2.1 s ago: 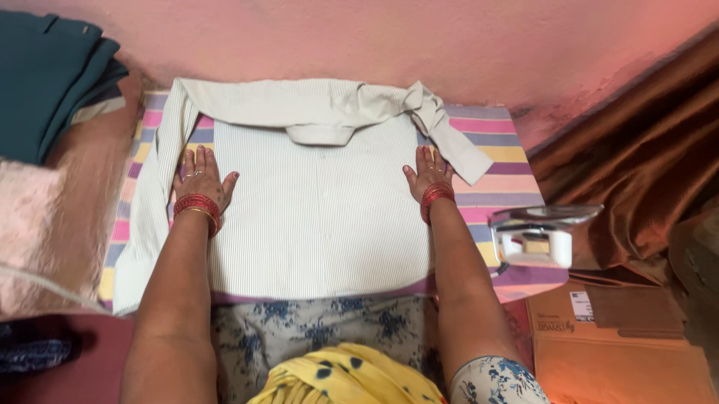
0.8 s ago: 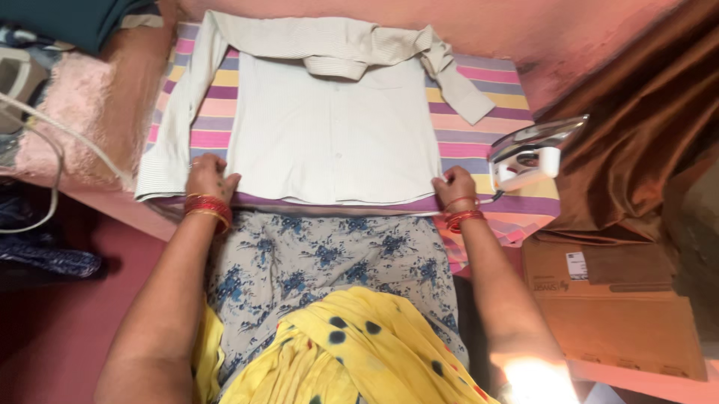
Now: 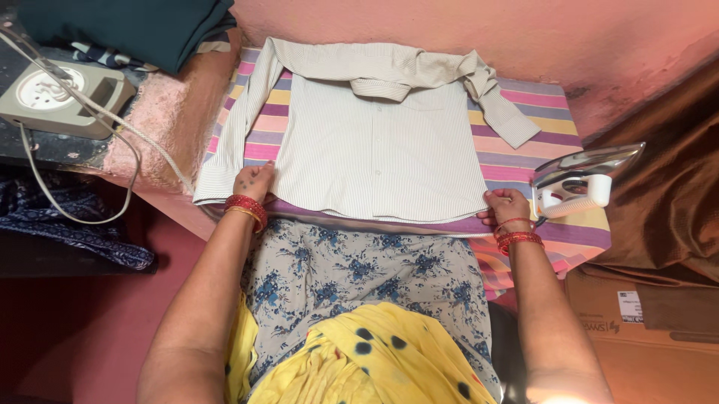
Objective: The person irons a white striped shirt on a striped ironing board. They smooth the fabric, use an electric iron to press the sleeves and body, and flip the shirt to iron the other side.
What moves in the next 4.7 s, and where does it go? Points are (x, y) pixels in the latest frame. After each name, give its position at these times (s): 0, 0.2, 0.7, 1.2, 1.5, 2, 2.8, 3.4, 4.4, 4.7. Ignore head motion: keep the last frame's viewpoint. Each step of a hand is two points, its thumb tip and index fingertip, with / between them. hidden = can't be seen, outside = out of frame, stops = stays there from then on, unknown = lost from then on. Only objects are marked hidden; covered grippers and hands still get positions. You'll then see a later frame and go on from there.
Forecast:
left hand: (273, 165)/(272, 176) (273, 178)/(269, 173) (276, 185)/(279, 181) (276, 182)/(279, 178) (272, 184)/(278, 177) (269, 165)/(267, 165) (285, 133)/(274, 137) (283, 136)/(273, 139) (335, 133)/(312, 108) (340, 105)/(315, 84)
right hand: (488, 193)/(494, 192) (486, 198)/(494, 194) (470, 200)/(475, 195) (367, 217)/(367, 213) (379, 214)/(373, 212) (381, 218)/(374, 214) (382, 221)/(377, 217) (380, 225)/(375, 221) (365, 233)/(370, 199) (368, 236)/(372, 200)

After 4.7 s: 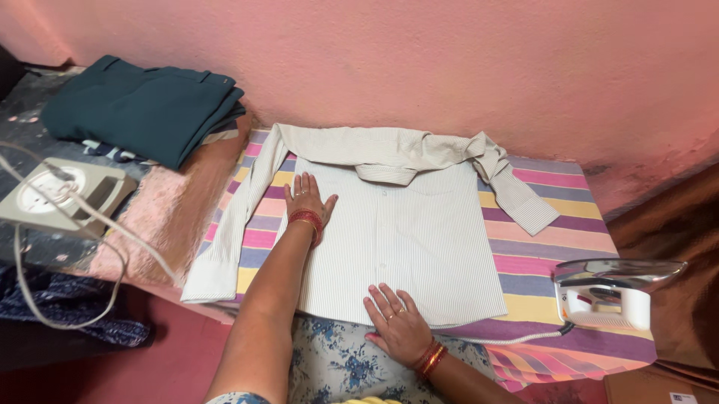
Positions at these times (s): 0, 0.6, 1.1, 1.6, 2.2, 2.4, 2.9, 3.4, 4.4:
left hand: (334, 195)/(309, 175) (331, 159)/(323, 141) (323, 174)/(305, 154) (304, 233)/(285, 209) (301, 259)/(289, 233) (304, 262)/(290, 235) (303, 263)/(290, 236) (306, 255)/(290, 229) (363, 315)/(359, 285)
right hand: (365, 339)/(368, 298) (372, 338)/(373, 299) (367, 346)/(367, 301) (363, 349)/(362, 306) (405, 218)/(430, 197) (418, 196)/(447, 179) (431, 188)/(467, 178) (442, 239)/(481, 226) (446, 286)/(460, 268)

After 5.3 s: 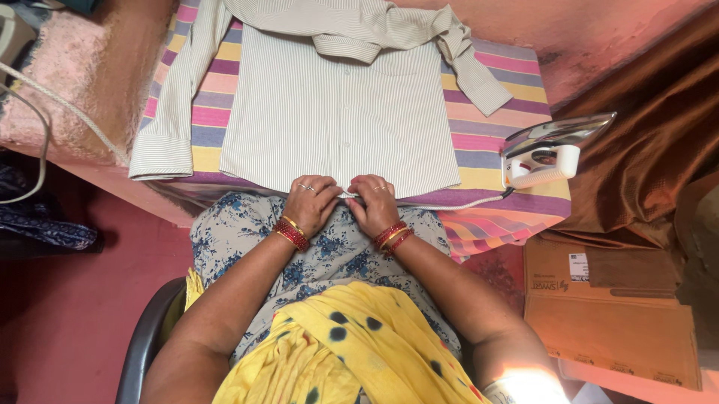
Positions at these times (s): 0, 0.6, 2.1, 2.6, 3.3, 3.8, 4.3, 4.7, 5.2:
white and chrome electric iron: (548, 154) (548, 154) (551, 164) (471, 163) (415, 177) (421, 175) (392, 146) (393, 149) (384, 124)
left hand: (339, 204)/(339, 190) (218, 155)/(215, 139) (366, 204)/(370, 181) (357, 184)/(355, 158) (391, 231)/(374, 144) (349, 188)/(357, 175) (347, 187)/(348, 180) stops
right hand: (348, 199)/(351, 191) (343, 205)/(341, 187) (556, 160)/(568, 165) (512, 143)/(494, 149) (463, 145)/(436, 158) (437, 147)/(434, 154) (399, 129)/(400, 122) (398, 136)/(406, 123) (385, 110)/(390, 91)

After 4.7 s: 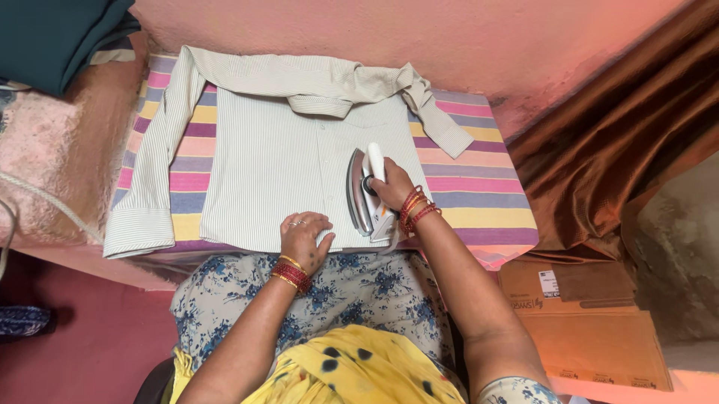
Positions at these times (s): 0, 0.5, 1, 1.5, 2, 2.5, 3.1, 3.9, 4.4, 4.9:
white and chrome electric iron: (370, 194) (359, 172) (352, 150) (368, 175) (368, 159) (393, 175) (397, 153) (415, 203) (404, 219) (383, 205)
left hand: (332, 235)/(331, 229) (331, 234)/(331, 227) (334, 231)/(328, 233) (336, 232)/(329, 232) (334, 232)/(327, 232) (336, 238)/(347, 228) (340, 252)/(353, 258) (333, 246)/(339, 250) (338, 248)/(336, 246) (340, 243)/(347, 236)
right hand: (372, 182)/(379, 169) (359, 159)/(361, 141) (352, 135)/(355, 120) (369, 158)/(384, 139) (370, 142)/(382, 134) (399, 157)/(411, 153) (402, 136)/(413, 131) (424, 200)/(424, 167) (413, 220)/(405, 186) (389, 200)/(387, 170)

